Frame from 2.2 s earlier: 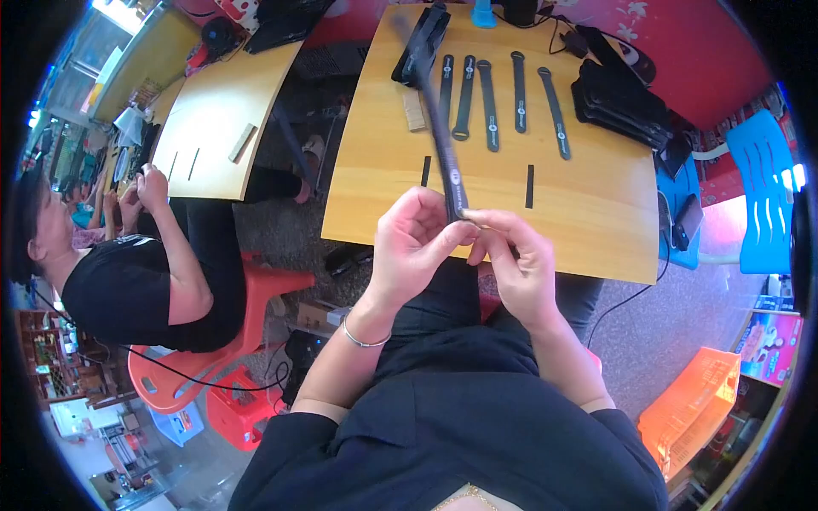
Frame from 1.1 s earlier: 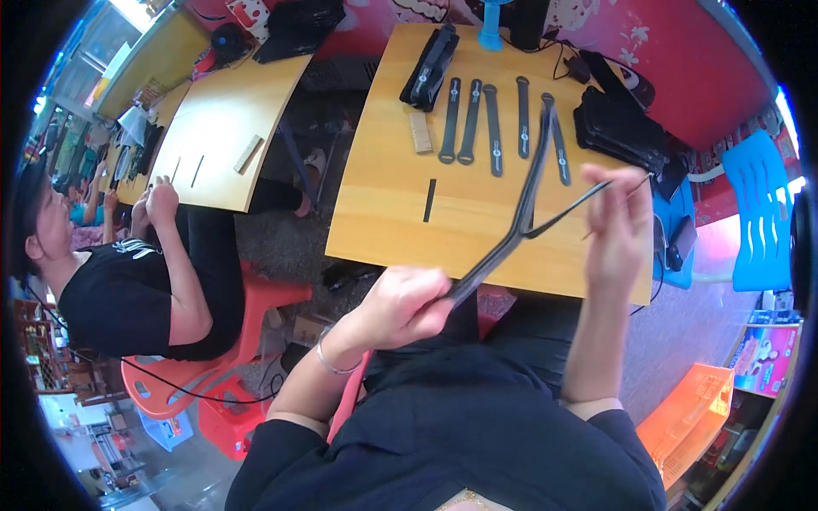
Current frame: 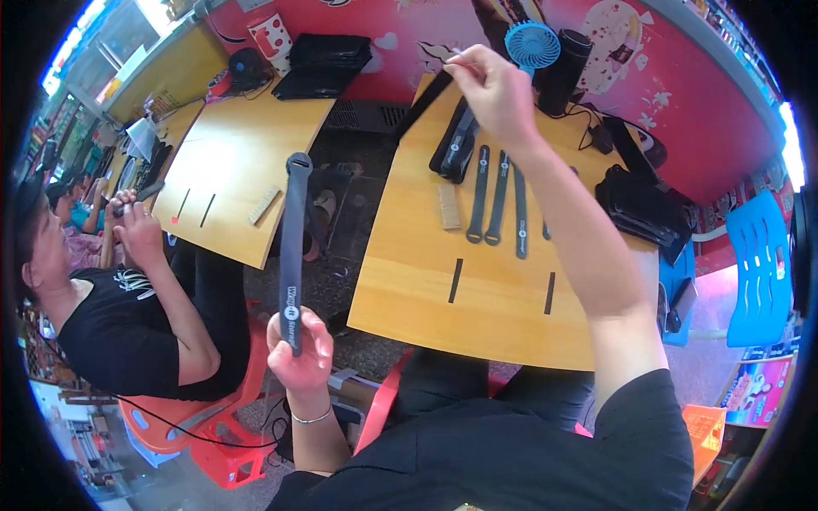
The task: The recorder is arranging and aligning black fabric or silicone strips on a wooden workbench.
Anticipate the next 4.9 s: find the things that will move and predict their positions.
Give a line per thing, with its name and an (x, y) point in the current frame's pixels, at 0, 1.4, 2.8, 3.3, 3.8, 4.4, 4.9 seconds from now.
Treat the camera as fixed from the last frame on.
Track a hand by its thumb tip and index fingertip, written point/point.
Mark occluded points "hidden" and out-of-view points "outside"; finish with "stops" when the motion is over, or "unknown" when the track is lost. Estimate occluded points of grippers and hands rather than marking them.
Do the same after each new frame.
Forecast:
stack of black straps: (293, 249) (378, 259) (534, 291) (511, 286) (492, 292) (465, 291) (448, 291)
black strap with logo: (423, 102) (412, 198) stops
small wooden block: (449, 206) (426, 217) (635, 255) stops
small metal pick: hidden hidden (550, 323) (529, 364) (511, 362) stops
left hand: (279, 339)/(300, 321) (362, 348)/(374, 348) (524, 371)/(508, 374) (504, 350)/(505, 354) (490, 345)/(497, 347) (495, 349)/(501, 350) (497, 350)/(503, 346)
right hand: (454, 65)/(459, 60) (455, 223)/(454, 211) (541, 337)/(540, 292) (534, 364)/(536, 329) (532, 365)/(518, 335) (519, 365)/(515, 326) (515, 363)/(510, 332)

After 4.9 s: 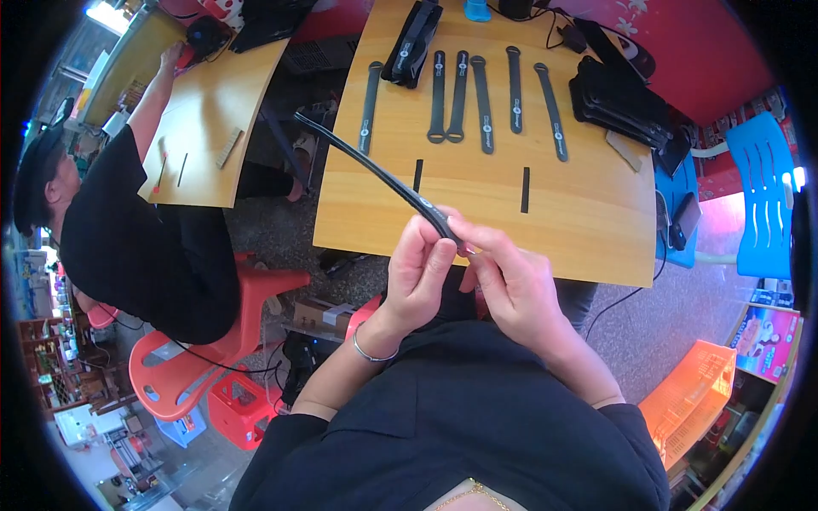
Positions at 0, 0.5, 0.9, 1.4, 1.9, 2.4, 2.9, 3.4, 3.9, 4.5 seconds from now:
stack of black straps: (383, 175) (383, 154) (402, 138) (428, 122) (438, 133) (441, 132) (445, 145) (489, 145) (565, 222) (304, 146)
black strap with logo: hidden hidden hidden hidden hidden hidden hidden hidden (617, 193) (670, 152)
small metal pick: (469, 252) (477, 243) (486, 240) hidden hidden hidden hidden hidden hidden hidden
left hand: (450, 240)/(457, 236) (466, 239)/(463, 235) (478, 242)/(466, 238) (481, 242)/(466, 244) (485, 252)/(476, 253) (500, 252)/(487, 253) (508, 267)/(501, 240) (507, 259)/(506, 258) (486, 290)/(461, 295) (295, 254)/(334, 249)
right hand: (476, 258)/(461, 217) (483, 247)/(465, 224) (495, 245)/(474, 224) (505, 243)/(488, 227) (490, 250)/(506, 222) (516, 231)/(515, 231) (499, 254)/(507, 250) (494, 268)/(506, 246) (669, 164)/(659, 152) (751, 148)/(751, 135)

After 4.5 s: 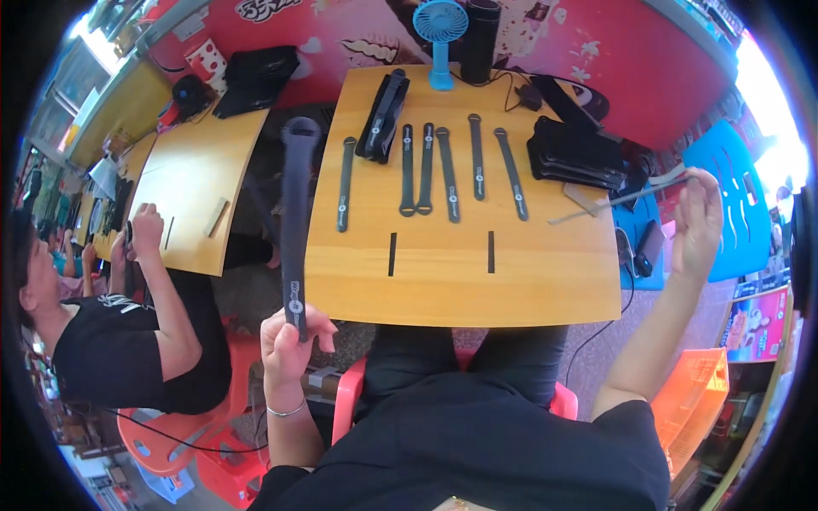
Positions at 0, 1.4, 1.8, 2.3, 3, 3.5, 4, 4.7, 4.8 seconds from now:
stack of black straps: (295, 227) (318, 213) (456, 140) (502, 128) (505, 119) (517, 90) (479, 189) (474, 250) (472, 255)
black strap with logo: (622, 199) (529, 121) (526, 129) (537, 113) (602, 11) (644, 228) (575, 244) (573, 251) (573, 251)
black strap with logo: (513, 172) (518, 172) (521, 196) (532, 201) (524, 198) (514, 183) stops
left hand: (292, 325)/(325, 319) (347, 305)/(356, 285) (460, 207)/(470, 200) (516, 162)/(521, 160) (516, 157)/(521, 153) (521, 122)/(530, 121) (491, 259)/(498, 252) (478, 322)/(488, 315) (476, 321)/(484, 308)
right hand: (701, 176)/(700, 163) (556, 127)/(556, 120) (557, 122)/(556, 116) (559, 91)/(558, 87) (654, 40)/(647, 32) (679, 228)/(679, 222) (588, 300)/(590, 288) (494, 283)/(498, 242) (491, 285)/(493, 246)

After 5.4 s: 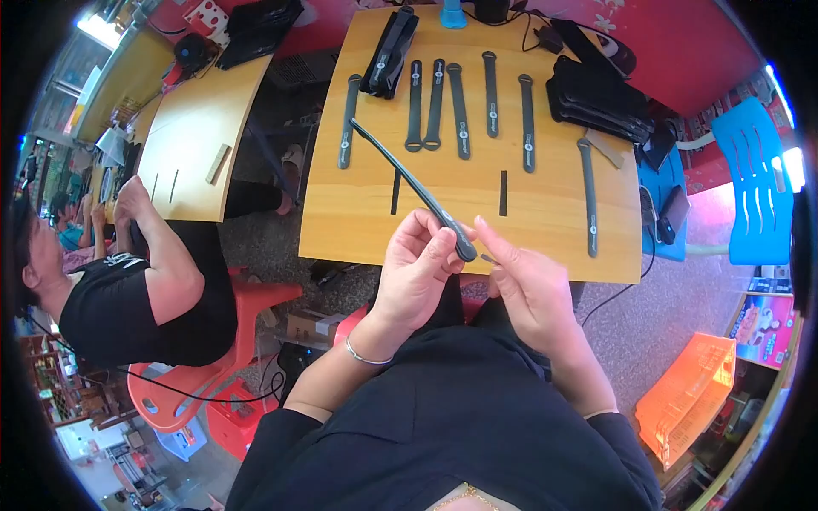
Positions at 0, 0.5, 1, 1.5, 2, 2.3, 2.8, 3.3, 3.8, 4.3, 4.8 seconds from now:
stack of black straps: (414, 185) (384, 191) (374, 193) (376, 179) (371, 164) (407, 157) (393, 158) (397, 128) (441, 166) (451, 165) (433, 181)
black strap with logo: hidden hidden hidden hidden hidden hidden hidden hidden (492, 225) (509, 240) (527, 257)
small metal pick: (488, 259) (478, 263) (476, 262) (473, 259) hidden hidden hidden (477, 228) (518, 222) hidden hidden
left hand: (445, 226)/(441, 232) (448, 233)/(437, 234) (449, 239)/(437, 233) (447, 237)/(438, 223) (459, 240)/(447, 234) (463, 233)/(457, 235) (462, 232)/(465, 232) (464, 213)/(474, 220) (466, 254)/(456, 256) (472, 287)/(470, 289) (476, 304)/(480, 305)
right hand: (500, 267)/(485, 216) (491, 269)/(474, 222) (490, 270)/(469, 227) (487, 270)/(466, 230) (471, 256)/(455, 228) (476, 248)/(465, 223) (474, 250)/(465, 227) (478, 235)/(470, 210) (511, 232)/(499, 207) (477, 299)/(482, 262) (480, 340)/(479, 271)

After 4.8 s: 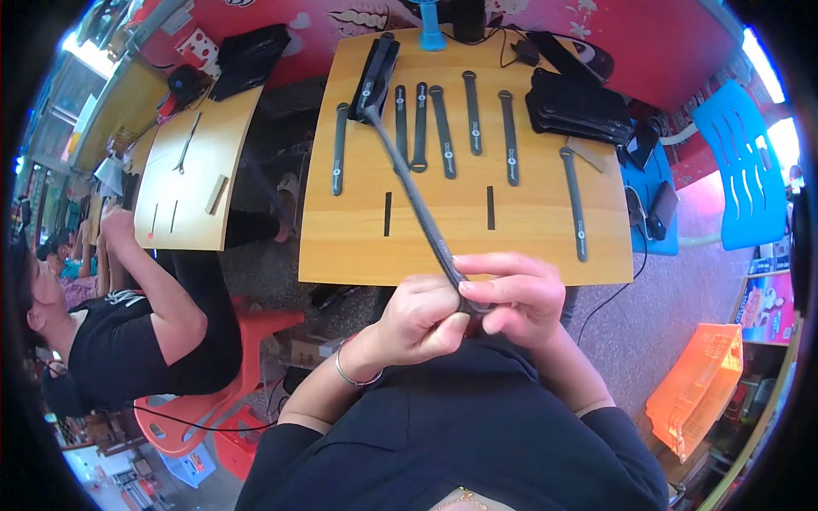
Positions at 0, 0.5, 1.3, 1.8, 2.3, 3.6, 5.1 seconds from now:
stack of black straps: (417, 202) (492, 242) (385, 219) (379, 196) (450, 188) (438, 219) (372, 225)
black strap with logo: (508, 264) (525, 278) (717, 172) (643, 187) (618, 211) (612, 215) (612, 215)
small metal pick: hidden hidden hidden hidden hidden (480, 272) (463, 268)
left hand: (465, 313)/(470, 314) (472, 335)/(441, 331) (331, 334)/(337, 353) (339, 295)/(342, 322) (421, 267)/(418, 302) (452, 266)/(475, 253) (408, 232)/(412, 227)
right hand: (470, 346)/(464, 282) (549, 250)/(539, 255) (771, 224)/(771, 211) (673, 204)/(675, 195) (622, 254)/(625, 237) (468, 293)/(462, 296) (472, 272)/(458, 244)

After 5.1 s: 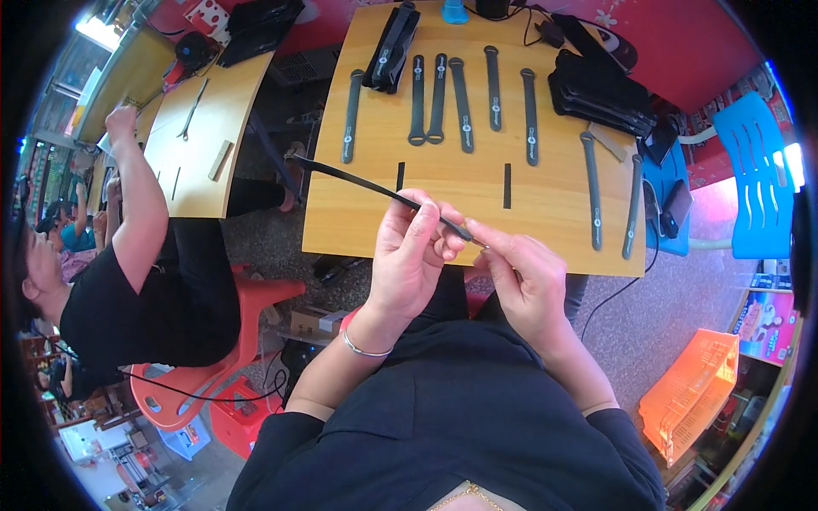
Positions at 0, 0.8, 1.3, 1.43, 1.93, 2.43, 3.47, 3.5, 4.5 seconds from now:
stack of black straps: (387, 193) (379, 177) (393, 156) (429, 145) (451, 122) (477, 105) (425, 141) (427, 145) (384, 185)
small metal pick: (482, 245) (473, 243) hidden hidden hidden hidden hidden hidden (515, 230)
left hand: (426, 203)/(430, 197) (440, 204)/(433, 196) (456, 216)/(441, 200) (466, 226)/(455, 199) (465, 216)/(465, 191) (469, 194)/(473, 176) (463, 225)/(458, 225) (463, 227)/(457, 228) (476, 244)/(468, 252)
right hand: (490, 250)/(478, 219) (479, 246)/(467, 227) (480, 232)/(471, 216) (478, 234)/(471, 219) (486, 231)/(477, 208) (496, 213)/(485, 187) (480, 236)/(479, 217) (478, 239)/(478, 218) (488, 231)/(479, 232)

